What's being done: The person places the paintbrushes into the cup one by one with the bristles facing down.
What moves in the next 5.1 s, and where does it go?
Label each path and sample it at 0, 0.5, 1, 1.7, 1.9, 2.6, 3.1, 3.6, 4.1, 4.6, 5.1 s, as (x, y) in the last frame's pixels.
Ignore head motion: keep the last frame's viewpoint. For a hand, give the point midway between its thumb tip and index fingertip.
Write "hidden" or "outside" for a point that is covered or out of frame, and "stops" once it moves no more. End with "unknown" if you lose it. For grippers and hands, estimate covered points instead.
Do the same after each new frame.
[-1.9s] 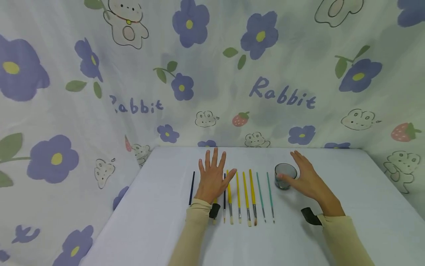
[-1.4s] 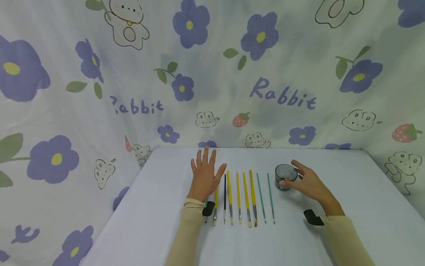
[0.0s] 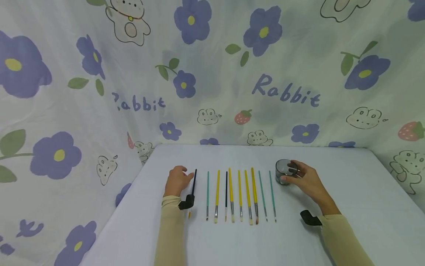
dark blue paintbrush with orange bristles: (193, 192) (193, 192) (192, 193) (195, 187) (199, 184) (212, 168) (230, 155) (248, 149) (264, 148) (270, 153) (274, 156)
left hand: (181, 173) (184, 181) (184, 186) (186, 176) (189, 171) (198, 156) (214, 145) (233, 139) (250, 138) (258, 142) (264, 147)

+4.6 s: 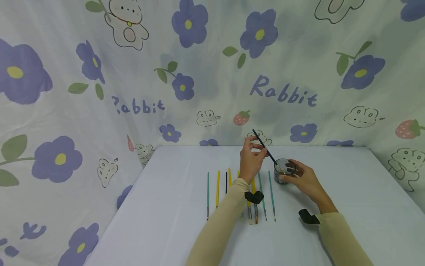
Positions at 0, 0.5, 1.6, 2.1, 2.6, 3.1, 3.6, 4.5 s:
left hand: (256, 143) (262, 147) (265, 158) (244, 156) (216, 155) (201, 161) (198, 168) (198, 186)

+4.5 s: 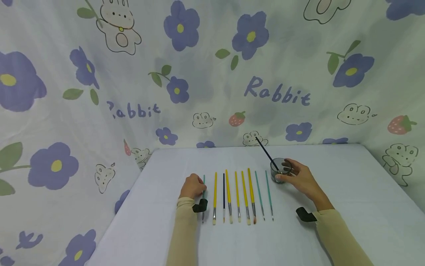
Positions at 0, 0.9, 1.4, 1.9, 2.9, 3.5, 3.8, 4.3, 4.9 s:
teal paintbrush: (203, 198) (202, 195) (209, 188) (222, 179) (241, 159) (253, 153) (258, 154) (264, 157) (268, 159)
left hand: (195, 188) (196, 182) (198, 173) (207, 164) (223, 149) (235, 142) (240, 142) (249, 146) (255, 150)

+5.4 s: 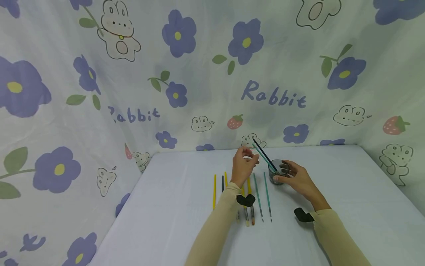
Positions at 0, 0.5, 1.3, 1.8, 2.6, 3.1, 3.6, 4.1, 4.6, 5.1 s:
yellow paintbrush: (214, 200) (214, 200) (214, 200) (214, 200) (211, 199) (210, 195) (217, 186) (226, 174) (237, 161) (248, 156)
left hand: (249, 154) (223, 159) (207, 174) (207, 187) (208, 190) (205, 185) (209, 173) (213, 162) (221, 153) (232, 147)

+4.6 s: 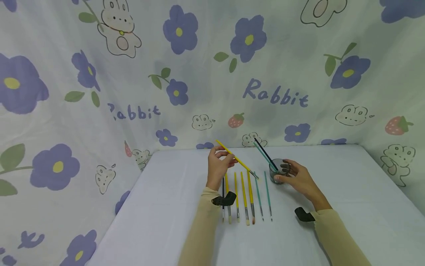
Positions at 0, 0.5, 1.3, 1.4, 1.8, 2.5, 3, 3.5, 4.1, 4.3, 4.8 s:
yellow paintbrush: (239, 160) (250, 155) (259, 153) (260, 154) (264, 157) (266, 160) stops
left hand: (222, 152) (233, 146) (245, 146) (246, 146) (250, 150) (253, 154) (246, 153) (222, 160) (211, 172) (212, 178) (214, 187)

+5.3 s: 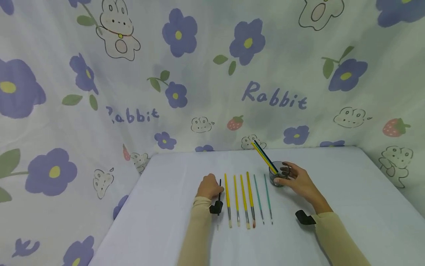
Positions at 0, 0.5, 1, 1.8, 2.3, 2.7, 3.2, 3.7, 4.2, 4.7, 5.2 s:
thin dark paintbrush with pale tip: (219, 203) (213, 204) (214, 194) (226, 174) (232, 166) (243, 159) (255, 156) (261, 159) (264, 162) (267, 163) (267, 163)
left hand: (212, 190) (210, 190) (204, 178) (208, 162) (213, 157) (222, 150) (235, 148) (243, 148) (248, 152) (250, 154) (232, 160)

